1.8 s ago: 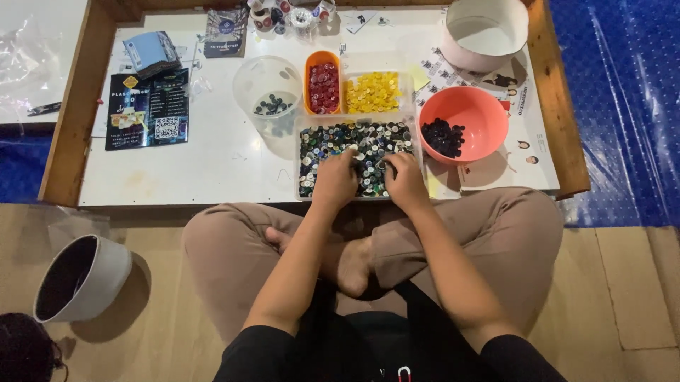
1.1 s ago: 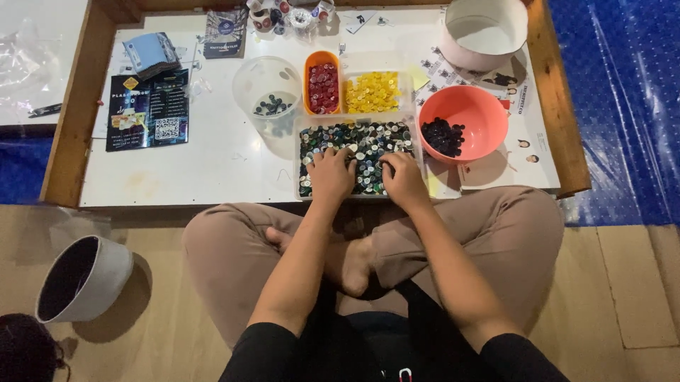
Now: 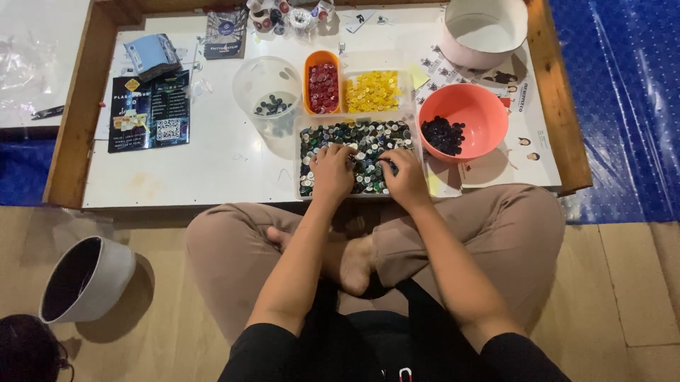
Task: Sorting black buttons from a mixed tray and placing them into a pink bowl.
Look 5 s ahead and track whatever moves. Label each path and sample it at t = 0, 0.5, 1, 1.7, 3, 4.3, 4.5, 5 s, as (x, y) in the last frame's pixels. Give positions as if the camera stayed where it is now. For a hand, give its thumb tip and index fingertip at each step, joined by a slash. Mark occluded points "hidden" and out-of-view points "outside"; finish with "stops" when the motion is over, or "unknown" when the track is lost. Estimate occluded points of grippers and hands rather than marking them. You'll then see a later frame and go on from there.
left hand: (350, 163)/(354, 157) (358, 167)/(354, 162) (360, 161)/(355, 162) (363, 164)/(362, 165) (356, 165)/(351, 162) (357, 178)/(354, 148) (346, 162)/(350, 146) (340, 181)/(312, 156)
right hand: (381, 161)/(379, 159) (417, 145)/(418, 145) (377, 166)/(371, 160) (370, 166)/(372, 159) (381, 166)/(378, 160) (374, 157)/(373, 138) (396, 154)/(382, 138) (397, 173)/(403, 169)

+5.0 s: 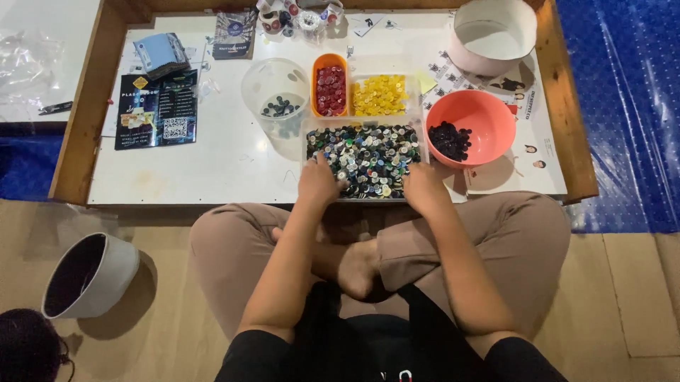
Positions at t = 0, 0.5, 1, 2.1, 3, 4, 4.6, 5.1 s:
left hand: (347, 184)/(320, 158) (359, 162)/(334, 161) (362, 147)/(340, 155) (372, 188)/(354, 140) (347, 167)/(348, 151) (366, 171)/(366, 165) (368, 166)/(360, 167) (368, 170)/(376, 169)
right hand: (404, 177)/(409, 173) (377, 170)/(392, 167) (385, 157)/(393, 148) (372, 187)/(376, 148) (397, 162)/(395, 150) (387, 162)/(387, 162) (388, 166)/(395, 171) (374, 170)/(376, 167)

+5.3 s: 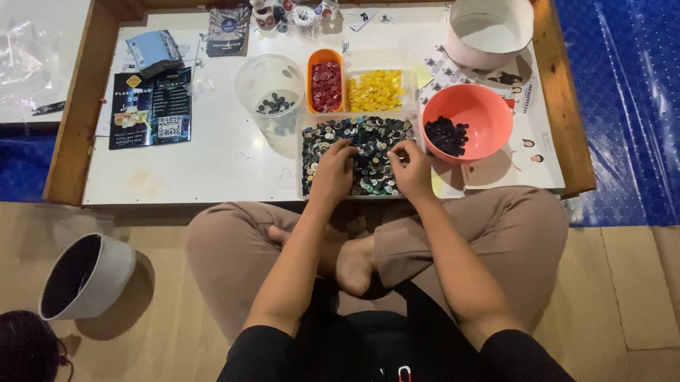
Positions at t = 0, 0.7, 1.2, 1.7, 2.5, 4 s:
black button: (391, 152) (441, 138) hidden hidden hidden hidden
left hand: (349, 158)/(358, 151) (358, 157)/(353, 156) (360, 164)/(364, 159) (344, 161)/(342, 156) (347, 163)/(345, 160) (351, 164)/(355, 159)
right hand: (388, 152)/(392, 151) (441, 139)/(457, 129) (368, 165)/(369, 162) (436, 141)/(441, 139) (443, 140)/(435, 138) (375, 172)/(372, 165)

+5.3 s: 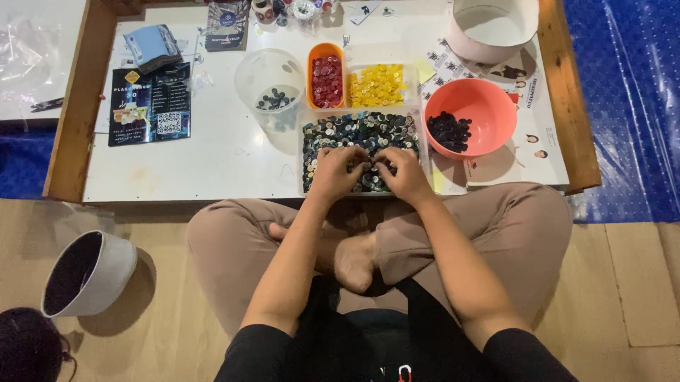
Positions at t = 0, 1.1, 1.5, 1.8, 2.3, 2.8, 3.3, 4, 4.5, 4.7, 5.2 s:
left hand: (365, 165)/(367, 158) (364, 162)/(361, 158) (354, 156)/(354, 155) (345, 161)/(345, 159) (341, 164)/(341, 158) (346, 165)/(349, 162) (355, 157)/(354, 156) (355, 159)/(360, 146) (358, 164)/(360, 158) stops
right hand: (375, 164)/(374, 159) (374, 162)/(375, 152) (386, 153)/(386, 153) (434, 137)/(437, 137) (392, 153)/(388, 153) (382, 158)/(378, 157) (381, 159)/(377, 157) (383, 154)/(383, 155) (444, 138)/(446, 134) (413, 141)/(411, 144) (383, 158)/(381, 157)

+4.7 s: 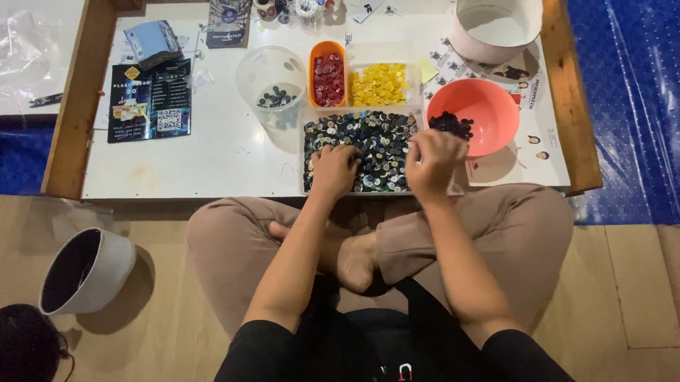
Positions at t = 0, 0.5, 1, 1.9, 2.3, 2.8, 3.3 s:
right hand: (415, 140)/(413, 143) (385, 157)/(383, 156) (372, 164)/(374, 159) (404, 143)/(403, 144) (374, 165)/(375, 156) (437, 138)/(441, 134) (439, 133)/(437, 132)

